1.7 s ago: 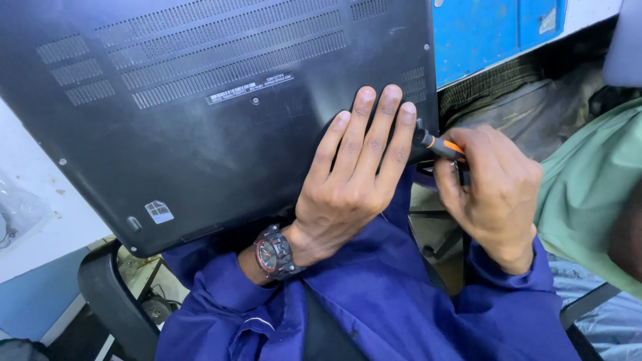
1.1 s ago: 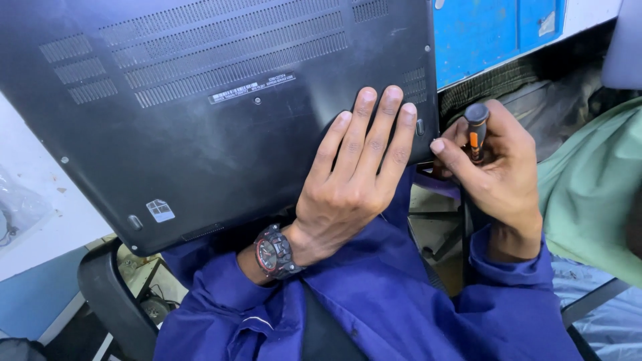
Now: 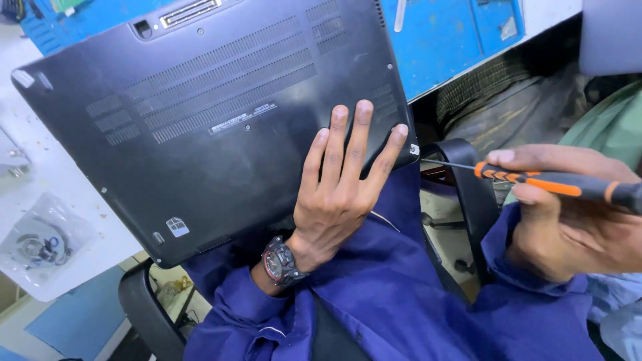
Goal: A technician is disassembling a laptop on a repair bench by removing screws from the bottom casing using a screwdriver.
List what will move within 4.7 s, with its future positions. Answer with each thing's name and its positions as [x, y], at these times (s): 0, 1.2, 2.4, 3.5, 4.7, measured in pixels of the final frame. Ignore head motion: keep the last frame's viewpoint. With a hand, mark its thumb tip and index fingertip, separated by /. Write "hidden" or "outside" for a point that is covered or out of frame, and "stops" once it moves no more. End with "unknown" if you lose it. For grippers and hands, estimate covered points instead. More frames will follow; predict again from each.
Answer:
black laptop: [229, 112] [236, 114] [219, 160] [170, 184] [175, 165]
orange and black screwdriver: [542, 183] [519, 164] [462, 254] [103, 324] outside
left hand: [379, 151]/[404, 124] [379, 153]/[402, 123] [216, 261]/[140, 242] [183, 266]/[70, 259] [160, 262]/[112, 239]
right hand: [531, 169]/[570, 159] [482, 167]/[595, 116] [419, 253]/[472, 219] [112, 329]/[77, 320] outside

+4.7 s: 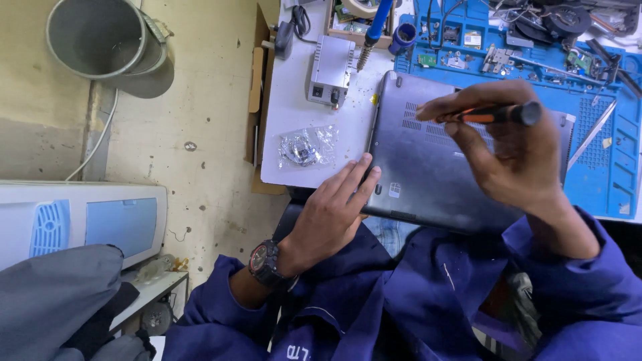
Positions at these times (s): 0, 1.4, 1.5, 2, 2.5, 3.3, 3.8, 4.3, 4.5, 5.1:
black laptop: [467, 153] [472, 155] [475, 156] [503, 161] [474, 161] [477, 163] [475, 161] [471, 162] [471, 161] [460, 159]
orange and black screwdriver: [476, 116] [465, 61] [464, 85] [543, 181] [492, 244] [490, 241] [489, 238] [487, 238] [486, 237] [593, 97]
left hand: [353, 207]/[379, 170] [371, 210]/[382, 165] [383, 222]/[383, 163] [428, 201]/[426, 148] [443, 80]/[431, 84] [458, 63]/[433, 63] [472, 56]/[433, 67] [475, 69]/[434, 70] [475, 82]/[435, 72] [478, 85]/[432, 69]
right hand: [445, 122]/[458, 100] [463, 65]/[453, 59] [467, 80]/[454, 74] [538, 186]/[534, 165] [466, 237]/[463, 216] [476, 236]/[460, 211] [474, 233]/[462, 210] [473, 234]/[463, 211] [473, 234]/[463, 213] [563, 98]/[583, 91]

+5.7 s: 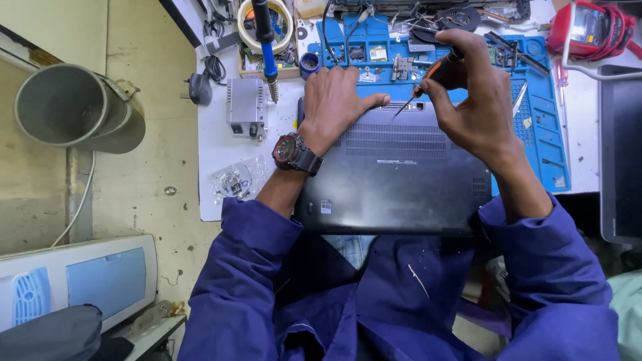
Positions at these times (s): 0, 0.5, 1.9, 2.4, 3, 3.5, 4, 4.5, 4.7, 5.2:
orange and black screwdriver: [429, 76] [417, 79] [424, 83] [433, 93] [463, 98] [568, 146] [556, 153] [548, 160] [541, 156] [554, 157]
left hand: [391, 99]/[350, 91] [390, 97]/[351, 88] [390, 96]/[346, 101] [391, 94]/[345, 103] [391, 92]/[346, 99] [390, 96]/[350, 96] [387, 101]/[347, 100] [386, 98]/[348, 97] [384, 88]/[352, 93] [379, 85]/[353, 93]
right hand: [425, 80]/[439, 40] [427, 74]/[423, 71] [420, 72]/[420, 54] [429, 85]/[427, 67] [471, 100]/[468, 97] [580, 148]/[569, 141] [567, 154]/[557, 152] [532, 144]/[573, 157] [534, 146]/[549, 150] [555, 162]/[546, 145]

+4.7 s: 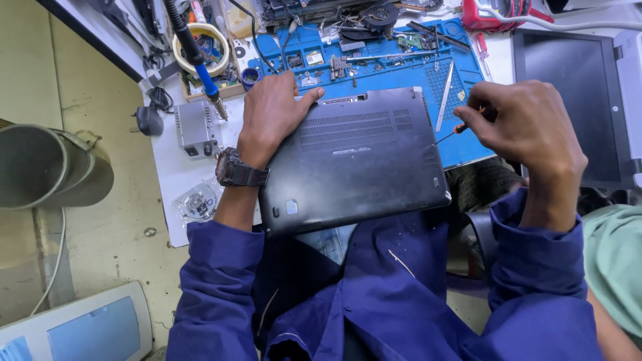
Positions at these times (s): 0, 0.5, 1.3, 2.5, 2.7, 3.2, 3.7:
orange and black screwdriver: [467, 122] [474, 120] [478, 122] [481, 123] [484, 123] [486, 129] [514, 193]
left hand: [321, 89]/[294, 99] [316, 87]/[293, 99] [311, 80]/[289, 101] [313, 80]/[294, 96] [314, 80]/[294, 95] [318, 81]/[296, 95] [321, 89]/[295, 100]
right hand: [459, 115]/[473, 116] [475, 124]/[464, 111] [482, 114]/[474, 101] [474, 127]/[479, 100] [483, 122]/[479, 103] [492, 134]/[482, 110] [517, 185]/[522, 174]

